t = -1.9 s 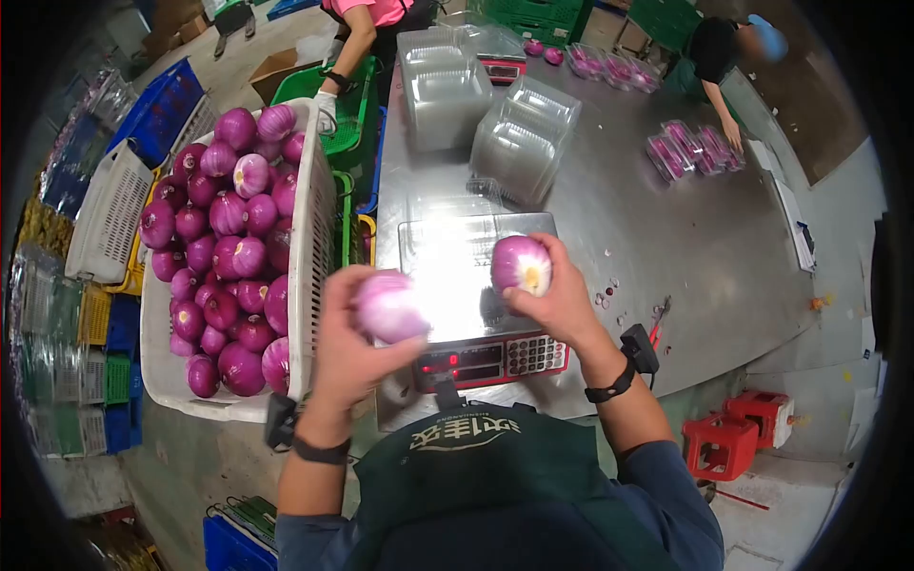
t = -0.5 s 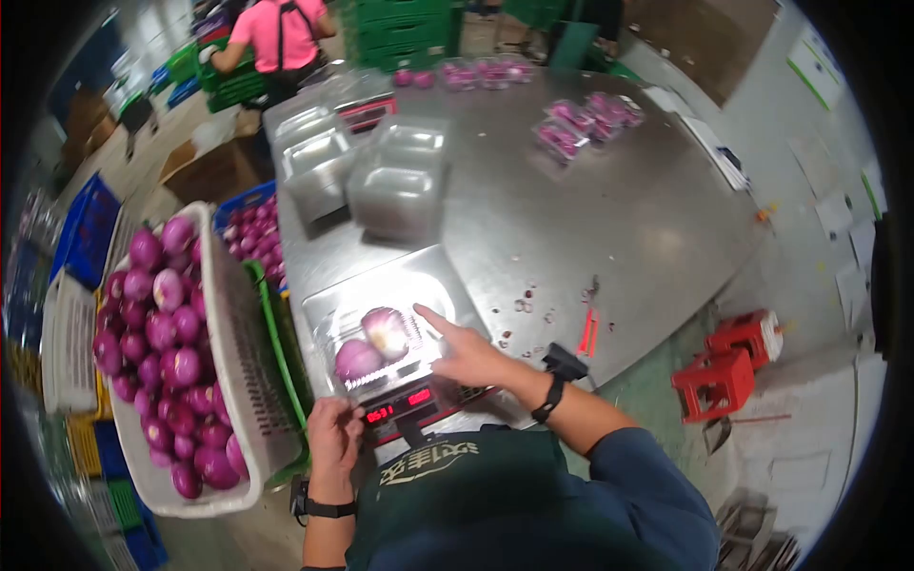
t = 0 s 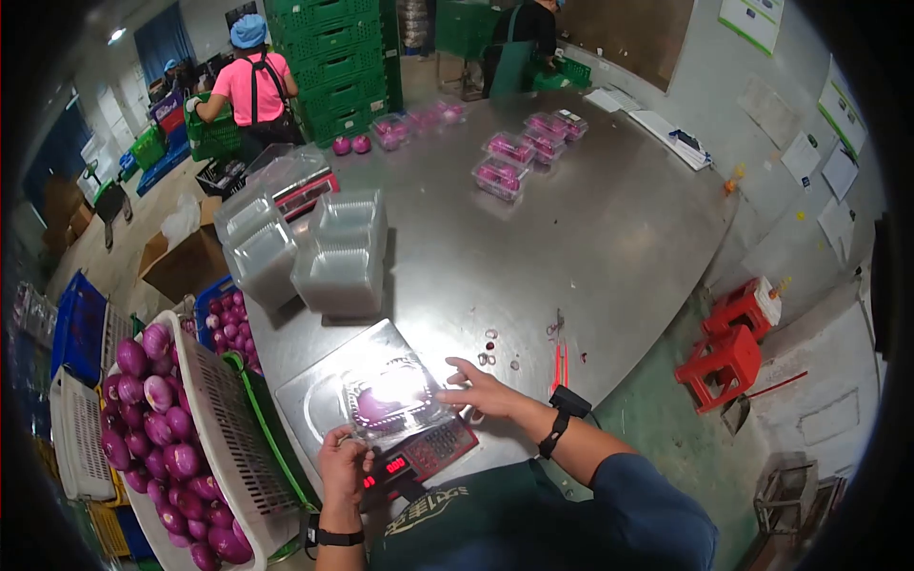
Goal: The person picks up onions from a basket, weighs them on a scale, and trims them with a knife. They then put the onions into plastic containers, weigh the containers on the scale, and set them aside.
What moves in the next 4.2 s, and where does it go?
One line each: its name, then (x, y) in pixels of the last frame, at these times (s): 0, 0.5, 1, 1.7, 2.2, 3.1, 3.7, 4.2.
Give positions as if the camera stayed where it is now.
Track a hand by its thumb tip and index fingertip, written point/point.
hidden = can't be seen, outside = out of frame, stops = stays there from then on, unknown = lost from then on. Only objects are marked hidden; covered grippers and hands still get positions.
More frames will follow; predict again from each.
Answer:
pale purple onion: (374, 407) (463, 274) (479, 185) (481, 170) stops
purple onion with white end: (404, 387) (490, 275) (500, 190) (500, 178) stops
clear plastic clamshell container: (388, 395) (478, 275) (488, 191) (491, 173) stops
clear plastic clamshell container: hidden hidden hidden (339, 241) (334, 254) stops
small purple onion: hidden hidden hidden hidden hidden (170, 516) (170, 538) (177, 530)
left hand: (358, 443)/(349, 428) (295, 445)/(288, 440) (235, 496)/(236, 515) (240, 537)/(240, 542) (239, 522)/(240, 532) (182, 521)/(163, 503) (153, 522)/(155, 518) (164, 517)/(163, 513)
right hand: (437, 399)/(445, 367) (499, 271)/(491, 281) (481, 218)/(481, 191) (410, 187)/(407, 177) (320, 281)/(333, 281) (321, 271)/(341, 276) (321, 280)/(335, 275) (324, 270)/(335, 262)

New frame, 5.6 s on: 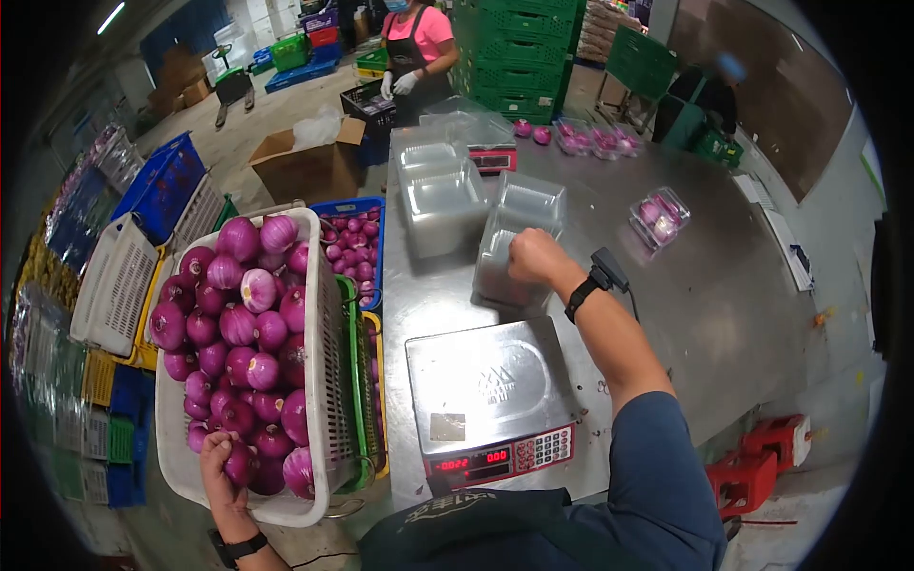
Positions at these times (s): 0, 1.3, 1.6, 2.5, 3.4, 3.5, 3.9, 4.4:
clear plastic clamshell container: (520, 236) (476, 383) stops
small purple onion: (240, 463) (317, 473) (395, 424) (473, 407) (536, 394) (537, 395) (592, 406) (600, 401)
dark purple onion: hidden hidden hidden (230, 420) (216, 427) (250, 430) (466, 380) (509, 404)
round purple onion: hidden hidden hidden hidden (233, 483) (266, 490) (450, 439) hidden
left hand: (225, 443)/(223, 437) (311, 473)/(314, 432) (231, 481)/(210, 451) (226, 435)/(217, 421) (197, 445)/(228, 407) (225, 452)/(251, 395) (482, 414)/(471, 349) (509, 430)/(512, 389)
right hand: (519, 261)/(520, 258) (351, 510)/(316, 454) (379, 442)/(391, 387) (458, 416)/(478, 374) (526, 408)/(544, 367) (525, 412)/(542, 369) (584, 419)/(598, 384) (592, 414)/(605, 381)

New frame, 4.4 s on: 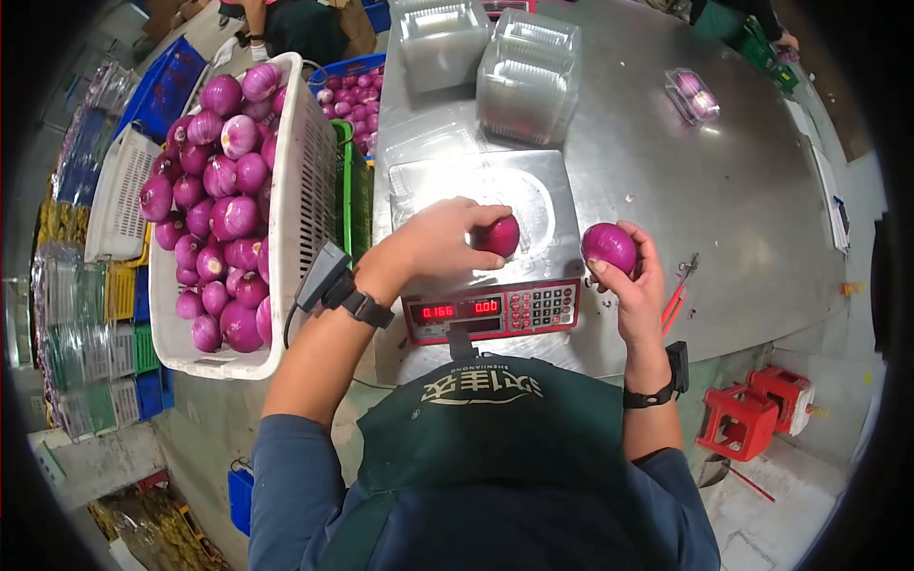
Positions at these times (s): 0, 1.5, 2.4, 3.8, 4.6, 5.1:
clear plastic clamshell container: (478, 214) (478, 214) (478, 214) (501, 246) (658, 137) (667, 92)
small purple onion: (610, 248) (459, 218) hidden (503, 224) (654, 118) (662, 79)
dark purple onion: (496, 236) (488, 257) (458, 217) (529, 261) (676, 128) (678, 83)
round purple onion: hidden (437, 264) (439, 263) (479, 258) (666, 143) hidden
left hand: (493, 267)/(501, 218) (421, 293)/(396, 275) (438, 289)/(409, 261) (444, 282)/(439, 272) (281, 286)/(264, 277) (253, 310)/(254, 325)
right hand: (598, 261)/(618, 226) (450, 228)/(490, 211) (444, 225)/(471, 198) (561, 289)/(561, 263) (672, 153)/(668, 163) (672, 115)/(667, 93)

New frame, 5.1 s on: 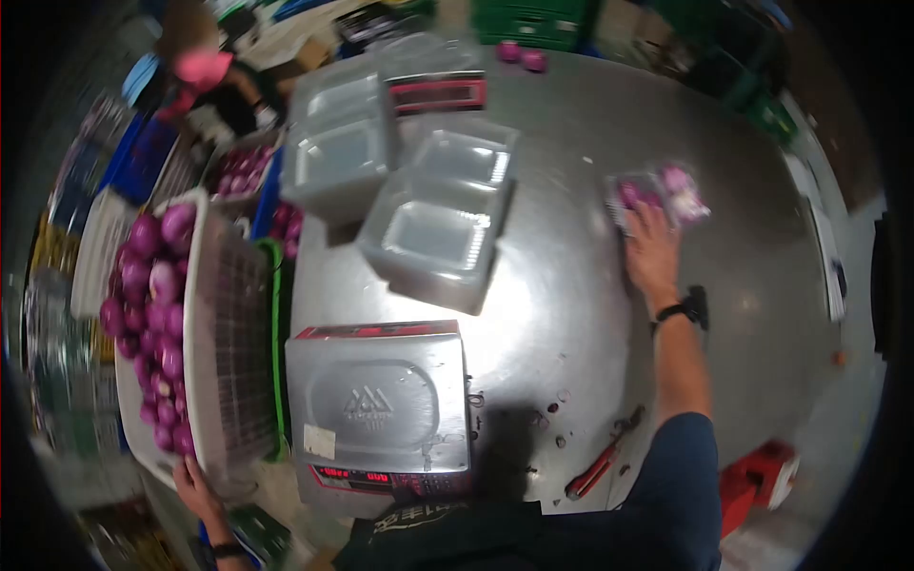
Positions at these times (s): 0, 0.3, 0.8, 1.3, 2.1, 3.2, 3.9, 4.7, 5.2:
clear plastic clamshell container: (638, 200) (680, 190) stops
clear plastic clamshell container: (446, 200) (446, 200) (437, 211) (455, 178) (342, 406) (358, 402) stops
light purple onion: hidden hidden hidden hidden hidden hidden (176, 477) (287, 492) (304, 501)
left hand: (186, 459)/(190, 464) (188, 458)/(192, 463) (191, 459)/(195, 465) (190, 463)/(195, 469) (136, 417)/(130, 409) (172, 426)/(153, 411) (153, 493)/(167, 467) (161, 421)/(158, 405) (195, 438)/(182, 421)
right hand: (635, 242)/(632, 214) (596, 162)/(595, 144) (408, 246)/(436, 248) (459, 154)/(475, 161) (306, 482)/(307, 478) (337, 501)/(345, 498) (177, 496)/(144, 464) (264, 496)/(281, 470) (279, 506)/(298, 481)

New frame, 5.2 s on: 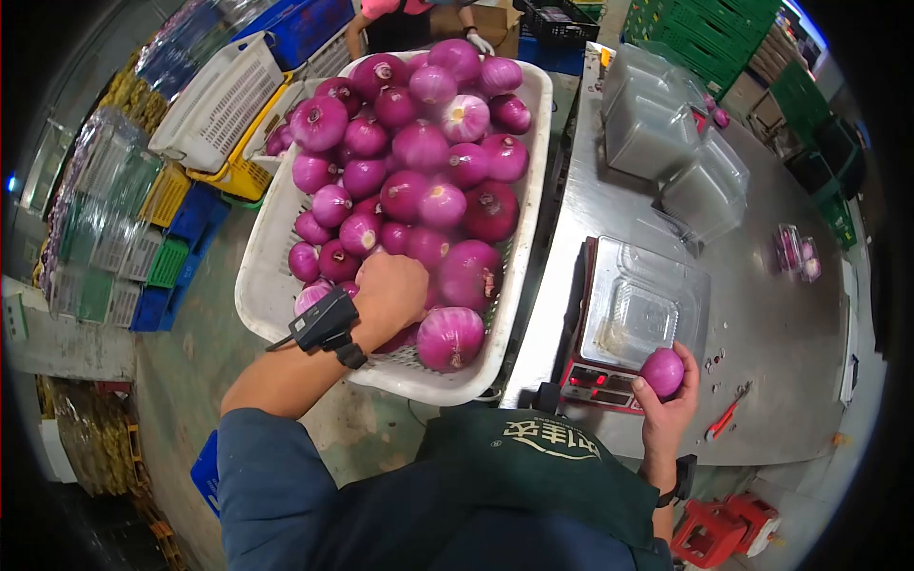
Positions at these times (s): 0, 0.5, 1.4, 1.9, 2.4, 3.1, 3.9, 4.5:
clear plastic clamshell container: (647, 303) (647, 303) (647, 303) (647, 303) (647, 303) (640, 320) (669, 339) (744, 359)
light purple onion: (661, 373) (705, 371) (730, 343) (738, 334) (663, 316) (661, 313) (678, 321) (747, 339)
dark purple onion: hidden (409, 257) (705, 312) (687, 346) (684, 354) (684, 354) (689, 359) (750, 371)
small pinkish onion: hidden (366, 311) hidden hidden hidden (639, 344) (660, 351) (735, 358)
left hand: (418, 315)/(401, 287) (408, 272)/(422, 254) (701, 337)/(706, 281) (678, 370)/(687, 334) (661, 375)/(682, 351) (591, 352)/(578, 335) (614, 353)/(608, 348) (696, 359)/(688, 345)
right hand: (638, 380)/(675, 346) (687, 375)/(718, 348) (721, 356)/(743, 326) (733, 338)/(750, 320) (681, 327)/(686, 297) (701, 269)/(700, 263) (685, 382)/(690, 351) (741, 367)/(732, 355)

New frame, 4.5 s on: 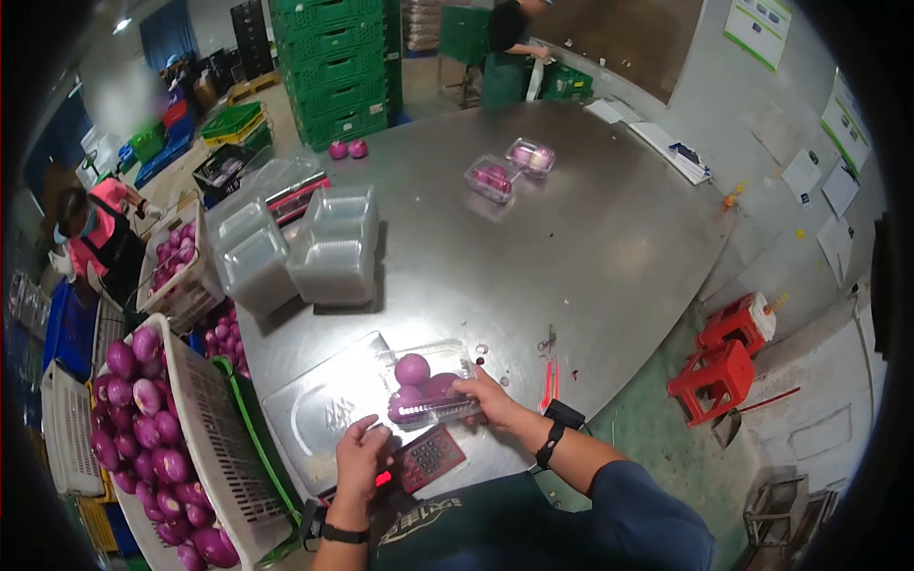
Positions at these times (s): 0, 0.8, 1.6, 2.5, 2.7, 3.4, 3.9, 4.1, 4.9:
clear plastic clamshell container: (430, 385) (444, 201) hidden hidden hidden hidden hidden hidden hidden
light purple onion: (411, 371) (434, 201) hidden hidden hidden hidden hidden hidden hidden
dark purple onion: (446, 390) (446, 189) hidden hidden hidden hidden hidden hidden hidden
small pinkish onion: (408, 403) (456, 205) hidden hidden hidden hidden hidden hidden hidden
clear plastic clamshell container: (336, 233) (336, 239) (340, 244) (334, 404) stops
large striped purple onion: hidden hidden (222, 536) (241, 528) (229, 528) (258, 512) (312, 472) (335, 426) (341, 430)
left hand: (382, 431)/(377, 420) (220, 551)/(211, 548) (213, 536)/(202, 529) (247, 545)/(223, 522) (226, 544)/(213, 524) (225, 545)/(224, 497) (267, 501)/(292, 477) (303, 482)/(281, 467) (278, 484)/(272, 477)
right hand: (453, 383)/(453, 368) (350, 258)/(350, 245) (332, 236)/(344, 242) (311, 479)/(312, 472) (305, 482)/(304, 478) (268, 562)/(231, 473) (304, 527)/(288, 441) (326, 471)/(312, 396) (355, 378)/(359, 359)

